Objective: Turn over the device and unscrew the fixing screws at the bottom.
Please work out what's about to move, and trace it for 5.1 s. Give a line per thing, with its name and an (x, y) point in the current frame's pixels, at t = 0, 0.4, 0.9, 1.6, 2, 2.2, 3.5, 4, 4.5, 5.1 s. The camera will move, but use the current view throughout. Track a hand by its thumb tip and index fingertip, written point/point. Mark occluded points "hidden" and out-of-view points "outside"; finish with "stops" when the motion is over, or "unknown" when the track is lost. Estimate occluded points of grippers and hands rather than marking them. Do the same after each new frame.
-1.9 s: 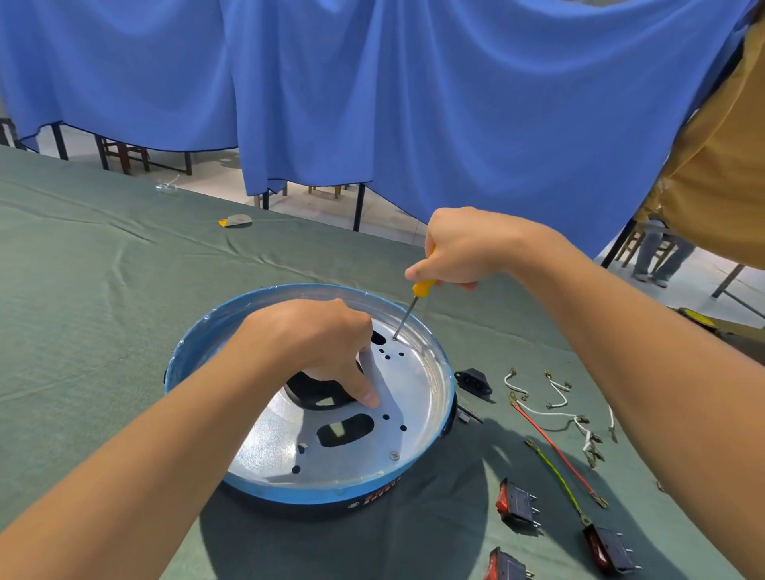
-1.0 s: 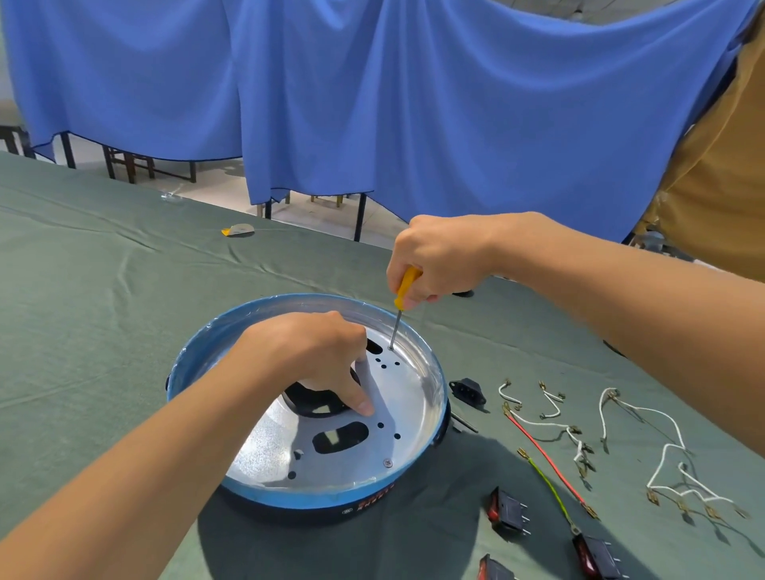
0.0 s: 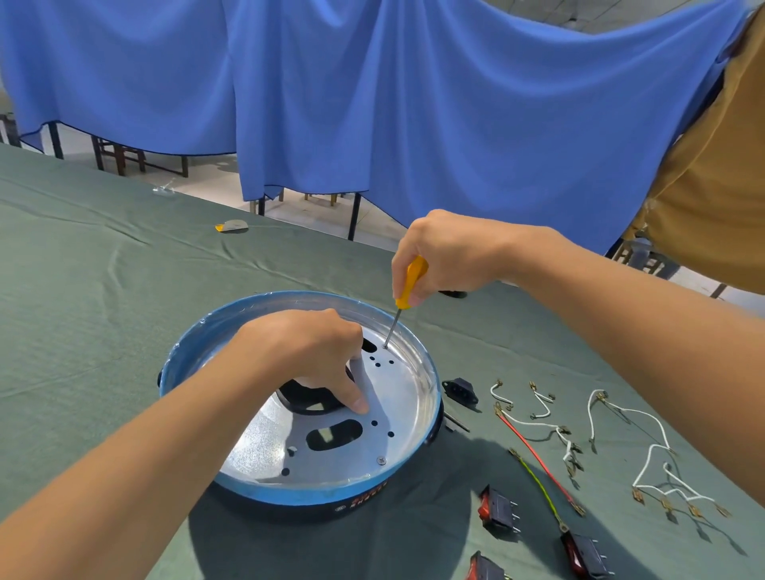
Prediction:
yellow-handled screwdriver: (405, 297) (415, 307) (416, 311) (413, 302) (411, 299) stops
right hand: (405, 299)/(400, 297) (398, 295)/(440, 310) (427, 300)/(433, 306) (399, 316)/(408, 308) (396, 295)/(410, 294) (380, 267)/(425, 285) (394, 269)/(412, 274) (401, 270)/(418, 273) (389, 259)/(416, 272) (396, 267)/(411, 275)

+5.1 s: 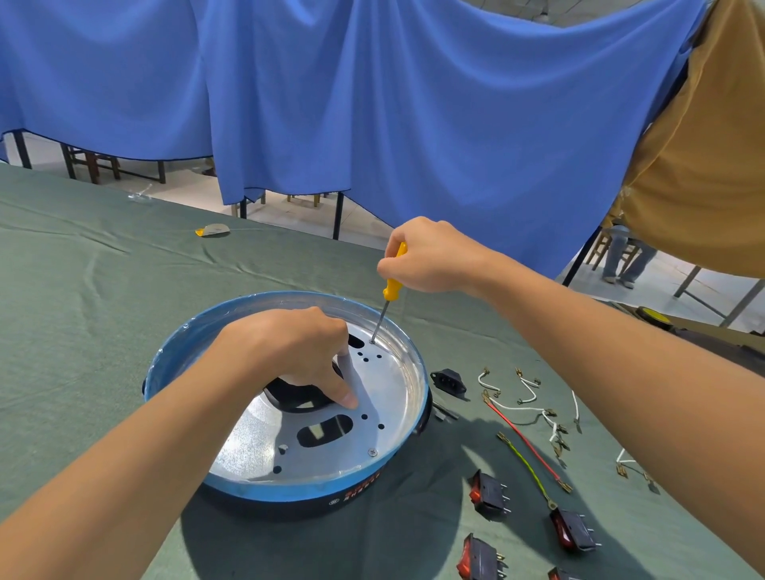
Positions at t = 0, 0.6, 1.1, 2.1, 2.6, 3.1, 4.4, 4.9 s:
right hand: (379, 262)/(395, 270) (383, 264)/(390, 271) (369, 254)/(400, 269) (381, 260)/(402, 275) (392, 267)/(402, 268) (387, 258)/(409, 275) (376, 256)/(406, 271) (391, 265)/(403, 261)

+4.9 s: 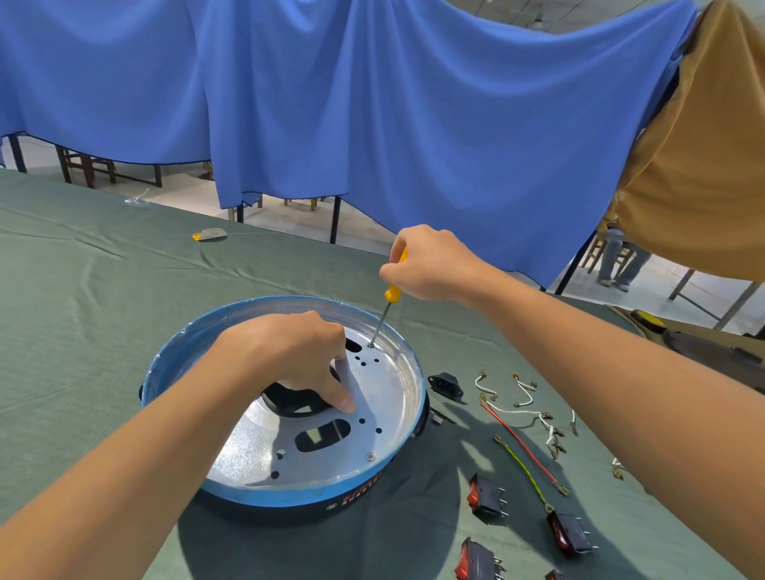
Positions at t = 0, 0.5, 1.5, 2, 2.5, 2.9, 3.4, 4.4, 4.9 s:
right hand: (388, 270)/(400, 265) (380, 270)/(396, 268) (370, 264)/(386, 273) (374, 272)/(390, 269) (371, 257)/(397, 270) (367, 261)/(398, 277) (379, 275)/(385, 274) (370, 277)/(389, 279) (364, 261)/(412, 274)

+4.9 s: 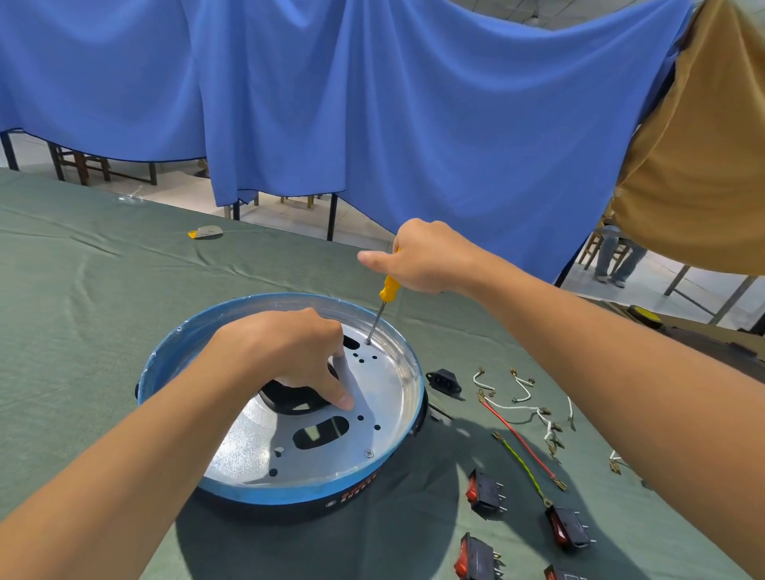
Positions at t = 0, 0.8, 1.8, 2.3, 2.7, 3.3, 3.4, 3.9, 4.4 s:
yellow-handled screwdriver: (390, 289) (392, 297) (388, 292) (379, 287) (386, 251) (370, 324) (370, 324) (359, 333) (366, 310)
right hand: (361, 258)/(410, 270) (358, 283)/(396, 291) (372, 267)/(398, 279) (364, 276)/(388, 273) (391, 270)/(381, 277) (363, 338)/(369, 333) (367, 335)/(372, 328) (367, 342)/(378, 332) (371, 335)/(371, 321)

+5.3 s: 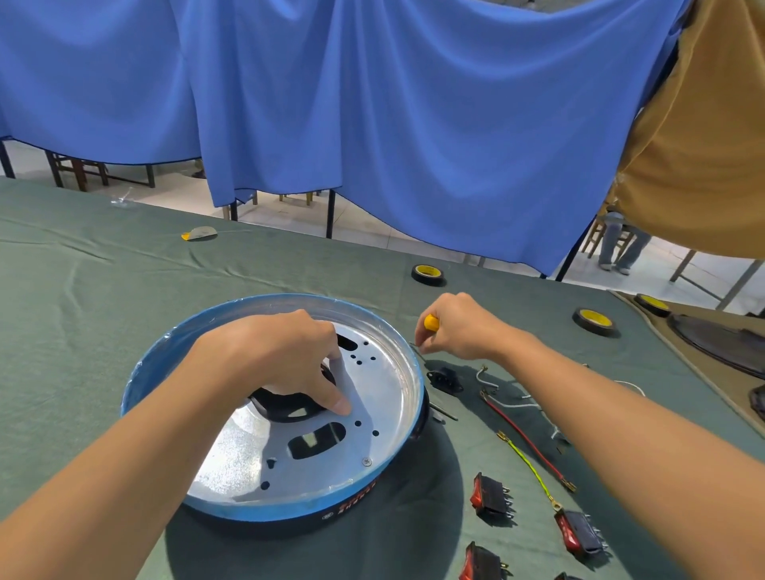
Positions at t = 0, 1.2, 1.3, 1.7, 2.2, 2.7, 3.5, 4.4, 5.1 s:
yellow-handled screwdriver: (432, 323) (375, 284) (374, 285) (373, 301) (373, 301) (374, 301) (435, 276) (479, 271) (373, 351)
round blue and black cooker base: (275, 407) (276, 408) (276, 408) (276, 408) (276, 408) (277, 409) (280, 410) (249, 347) (243, 329)
left hand: (353, 408)/(342, 367) (355, 406)/(345, 364) (355, 406)/(343, 367) (356, 405)/(343, 365) (355, 407)/(343, 365) (353, 407)/(340, 370) (405, 547)/(361, 397) (278, 377)/(298, 294) (301, 392)/(306, 337)
right hand: (420, 350)/(418, 350) (360, 240)/(376, 254) (357, 244)/(372, 257) (354, 277)/(374, 280) (350, 279)/(380, 287) (355, 271)/(385, 281) (439, 221)/(445, 247) (494, 216)/(496, 241) (353, 369)/(382, 366)

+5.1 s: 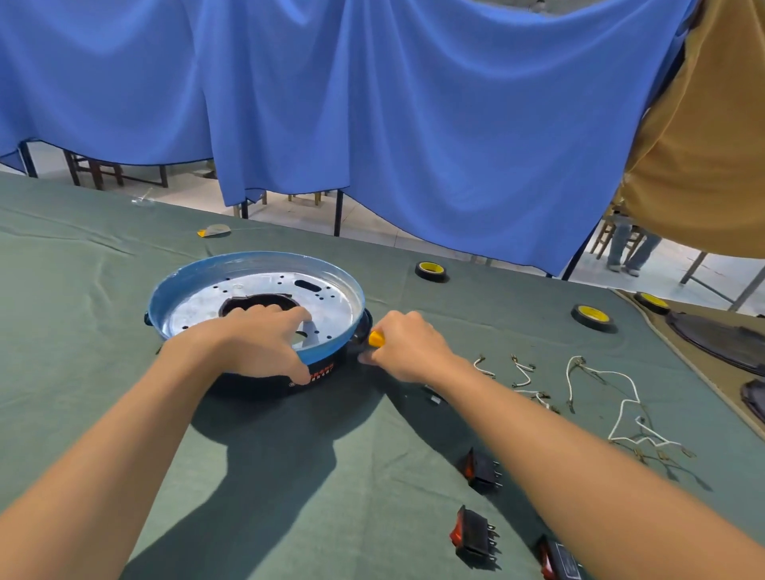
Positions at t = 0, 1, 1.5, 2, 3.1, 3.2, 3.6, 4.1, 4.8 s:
yellow-handled screwdriver: (377, 338) (408, 319) (412, 299) (365, 320) (407, 284) (405, 277) (386, 273) (370, 286) (364, 286)
round blue and black cooker base: (257, 316) (262, 315) (259, 319) (252, 336) (260, 394) stops
small metal nut: (362, 359) (403, 345) hidden hidden (408, 342) stops
left hand: (310, 374)/(315, 325) (323, 367)/(315, 329) (328, 367)/(311, 330) (347, 386)/(327, 316) (399, 381)/(345, 350) (363, 375)/(336, 325) (349, 386)/(356, 338) (351, 387)/(352, 346) (351, 389)/(355, 351)
right hand: (358, 355)/(384, 352) (408, 339)/(406, 339) (382, 305)/(402, 329) (341, 336)/(362, 347) (377, 252)/(382, 257) (377, 239)/(386, 243) (367, 235)/(386, 242) (351, 251)/(369, 253) (359, 265)/(347, 244)

